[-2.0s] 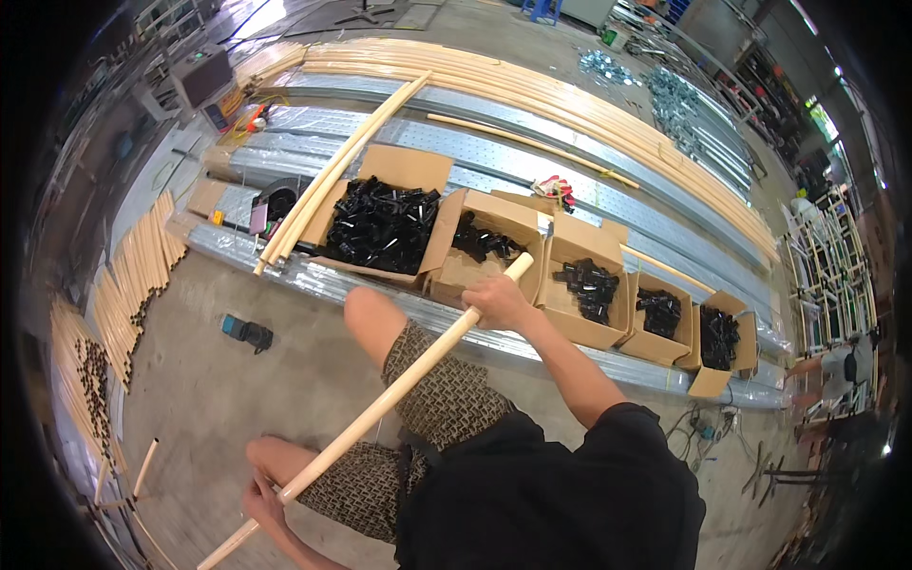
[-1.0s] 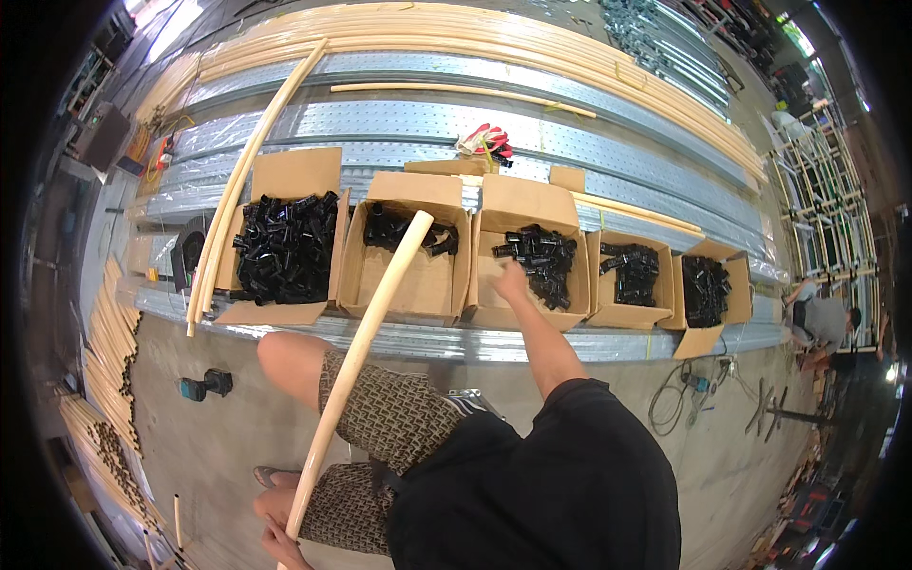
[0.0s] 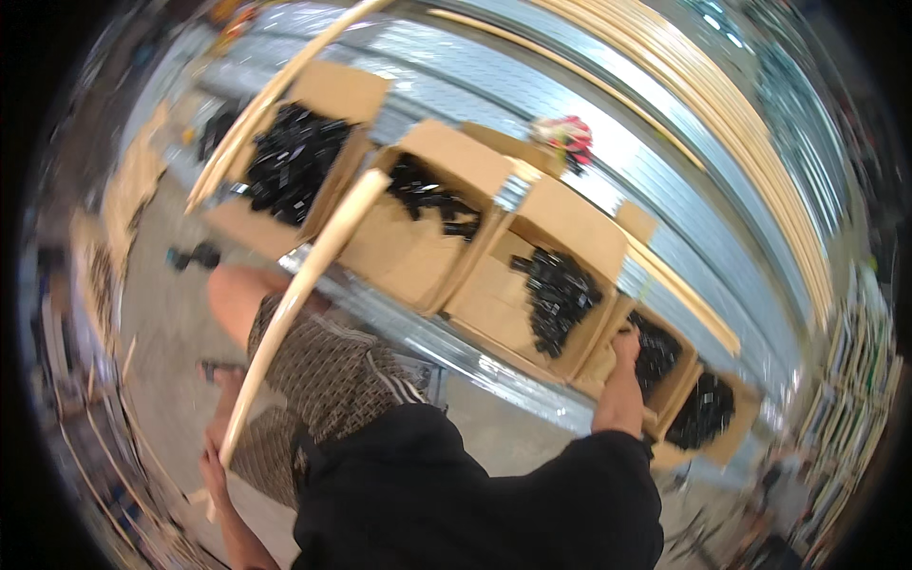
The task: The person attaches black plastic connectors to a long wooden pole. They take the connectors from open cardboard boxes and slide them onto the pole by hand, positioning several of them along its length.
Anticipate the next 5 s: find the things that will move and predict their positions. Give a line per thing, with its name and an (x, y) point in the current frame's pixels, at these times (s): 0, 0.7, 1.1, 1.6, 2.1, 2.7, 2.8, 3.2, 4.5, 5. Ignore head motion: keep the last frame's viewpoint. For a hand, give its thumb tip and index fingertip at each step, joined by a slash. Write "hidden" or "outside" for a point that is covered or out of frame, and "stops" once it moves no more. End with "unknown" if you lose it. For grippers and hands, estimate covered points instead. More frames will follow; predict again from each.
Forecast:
long wooden pole: (278, 325) (308, 324) (306, 330) (320, 384) (289, 421) (281, 414) (281, 415) (279, 420) (340, 423) (343, 420)
long black connector half: hidden hidden hidden (676, 262) (247, 398) (235, 445) (234, 456) (239, 513) (265, 507) (268, 504)
left hand: (206, 440)/(215, 448) (202, 414)/(212, 430) (203, 420)/(212, 434) (228, 426)/(232, 426) (250, 417)/(260, 404) (243, 452)/(234, 446) (246, 467)/(236, 460) (234, 518)/(238, 509) (260, 511)/(263, 504) (263, 509)/(263, 500)
right hand: (611, 326)/(637, 324) (619, 327)/(628, 322) (636, 332)/(643, 329) (672, 285)/(670, 271) (280, 413)/(270, 406) (288, 430)/(276, 407) (289, 425)/(283, 406) (296, 412)/(281, 396) (368, 410)/(356, 388) (363, 415)/(364, 389)

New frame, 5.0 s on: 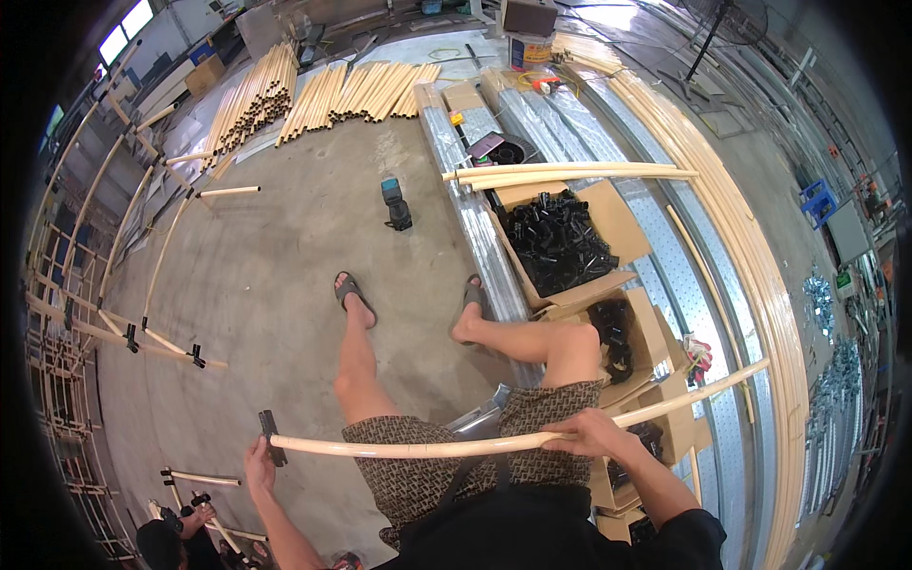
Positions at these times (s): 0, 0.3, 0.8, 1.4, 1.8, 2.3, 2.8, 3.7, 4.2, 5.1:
long wooden pole: (506, 443) (498, 443) (485, 438) (446, 407) (538, 381) (537, 364) (538, 369) (453, 415) (441, 435) (441, 435)
long black connector half: (272, 439) (279, 435) (277, 422) (386, 401) (413, 408) (399, 410) (416, 413) (418, 425) (410, 449) (410, 449)
black two-piece clamp connector: hidden hidden hidden hidden hidden hidden (601, 475) (533, 345) (386, 407) (377, 406)
left hand: (264, 438)/(268, 431) (274, 431)/(278, 427) (293, 443)/(273, 417) (398, 420)/(376, 390) (422, 430)/(397, 400) (379, 407)/(374, 389) (394, 414)/(386, 393) (416, 393)/(415, 384) (377, 405)/(376, 395) (384, 419)/(381, 408)
right hand: (548, 449)/(547, 432) (552, 447)/(551, 428) (556, 441)/(556, 422) (503, 416)/(504, 395) (491, 409)/(493, 390) (623, 442)/(628, 436) (605, 474)/(618, 469) (534, 362)/(537, 338) (396, 416)/(394, 393) (398, 417)/(396, 402)

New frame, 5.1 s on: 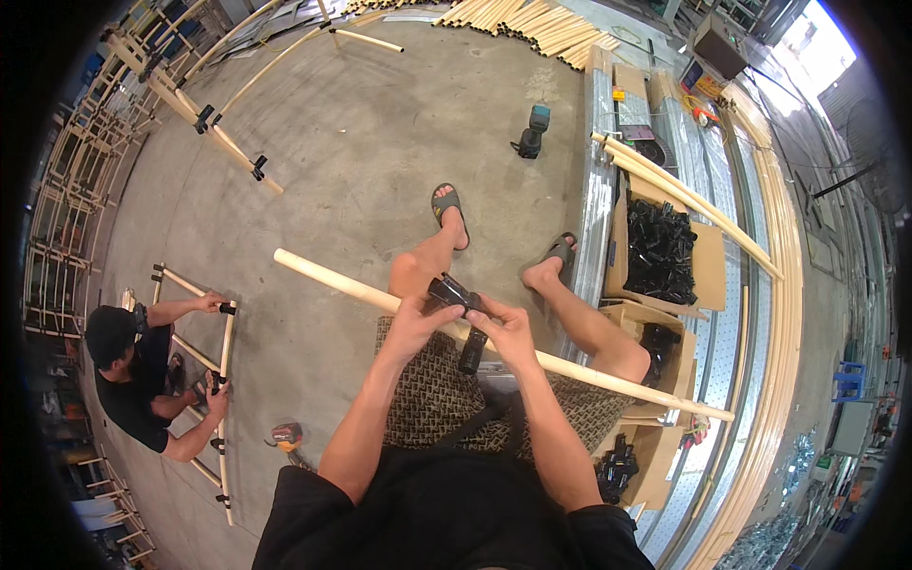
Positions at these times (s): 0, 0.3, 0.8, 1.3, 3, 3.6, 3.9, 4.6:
black two-piece clamp connector: (455, 292) (456, 290) (462, 297) (461, 297) (478, 291) (471, 294) (470, 297) (469, 301)
left hand: (458, 307)/(459, 296) (462, 306)/(463, 298) (468, 312)/(469, 303) (467, 312)/(468, 303) (481, 313)/(476, 302) (476, 315)/(469, 302) (474, 317)/(468, 302) (472, 322)/(467, 308)
right hand: (470, 313)/(470, 299) (470, 311)/(470, 295) (474, 321)/(472, 304) (479, 323)/(470, 310) (480, 327)/(471, 319) (475, 330)/(467, 317) stops

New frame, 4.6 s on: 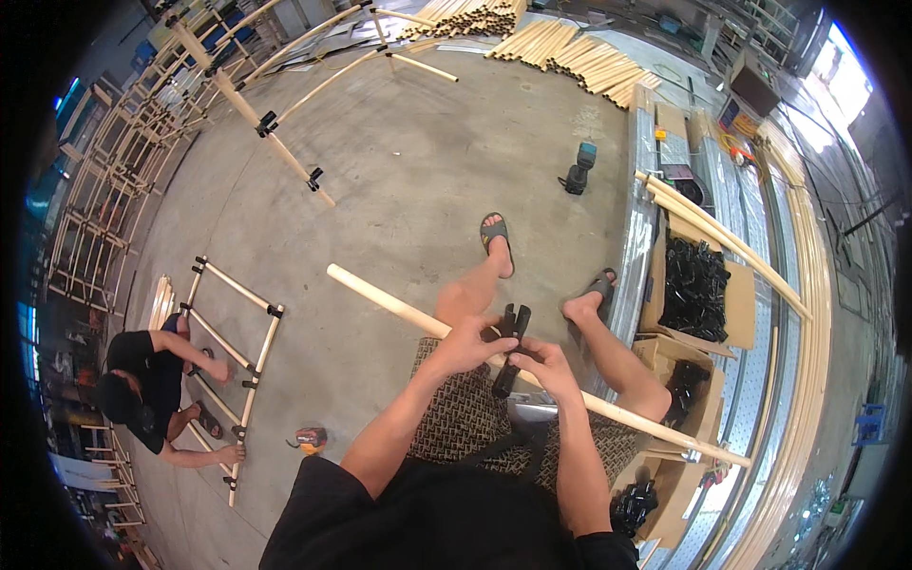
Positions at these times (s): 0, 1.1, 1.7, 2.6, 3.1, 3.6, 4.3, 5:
black two-piece clamp connector: (513, 325) (332, 247) (325, 251) (327, 255) (325, 256) (325, 264) (327, 271) (323, 273)
left hand: (514, 344)/(510, 331) (341, 260)/(337, 254) (331, 258)/(330, 258) (335, 261)/(326, 254) (333, 265)/(325, 255) (318, 258)/(332, 257) (303, 261)/(333, 264) (300, 271)/(332, 264)
right hand: (513, 359)/(509, 345) (534, 371)/(544, 352) (532, 382)/(541, 370) stops

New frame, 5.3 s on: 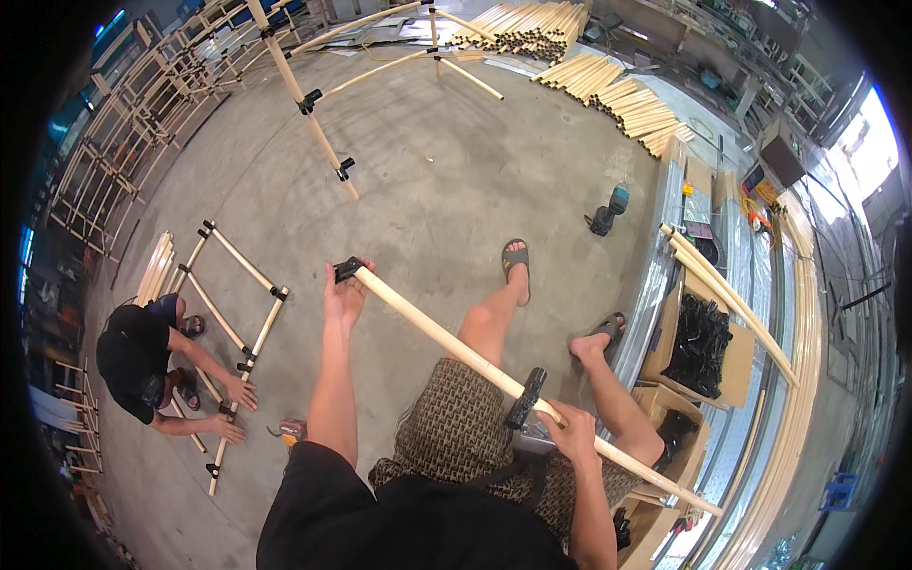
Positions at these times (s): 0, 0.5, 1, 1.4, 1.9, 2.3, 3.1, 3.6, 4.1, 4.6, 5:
long wooden pole: (539, 405) (521, 400) (513, 382) (515, 378) (528, 380) (535, 384) (545, 372) (546, 371) (548, 391) (548, 401) (549, 398)
black two-piece clamp connector: (348, 269) (337, 279) (373, 288) (389, 291) (421, 308) (439, 318) (464, 315) (498, 332) (496, 350) (492, 362) (501, 360)
left hand: (322, 265)/(357, 261) (307, 290)/(351, 260) (338, 298)/(384, 270) (360, 297)/(405, 273) (395, 315)/(437, 290) (413, 329)/(453, 297) (450, 316)/(475, 300) (491, 329)/(502, 321) (507, 340)/(508, 349) (502, 350)/(503, 358) (507, 349)/(506, 361)

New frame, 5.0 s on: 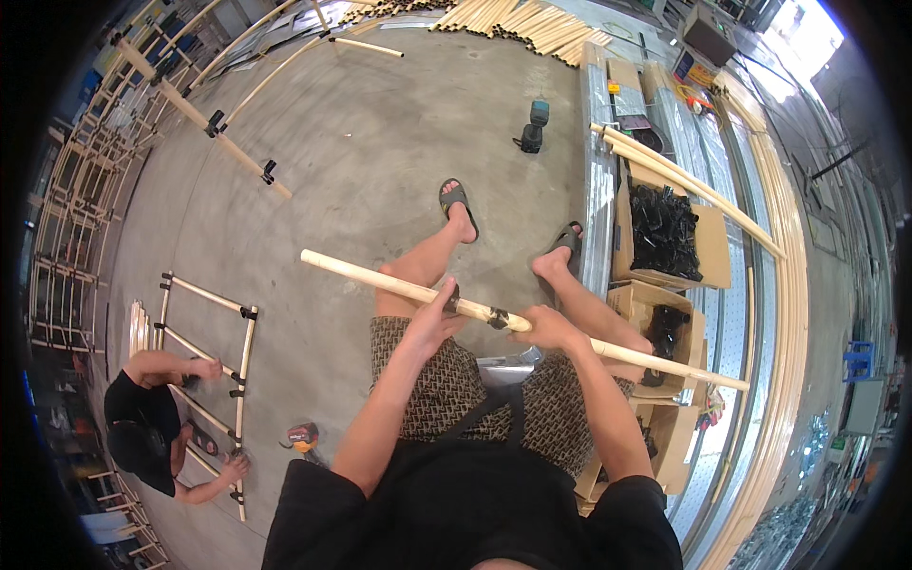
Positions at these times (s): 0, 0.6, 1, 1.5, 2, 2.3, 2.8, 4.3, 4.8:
left hand: (451, 284)/(458, 298) (466, 298)/(446, 294) (466, 276)/(453, 262) (469, 290)/(461, 276) (469, 287)/(458, 285) (472, 284)/(461, 290) (472, 279)/(463, 289) stops
right hand: (513, 338)/(518, 326) (518, 339)/(518, 334) (520, 337)/(522, 329) (523, 340)/(521, 333) (525, 338)/(525, 328) (527, 340)/(526, 327) (478, 306)/(475, 293) (459, 300)/(469, 291) (460, 299)/(465, 288)

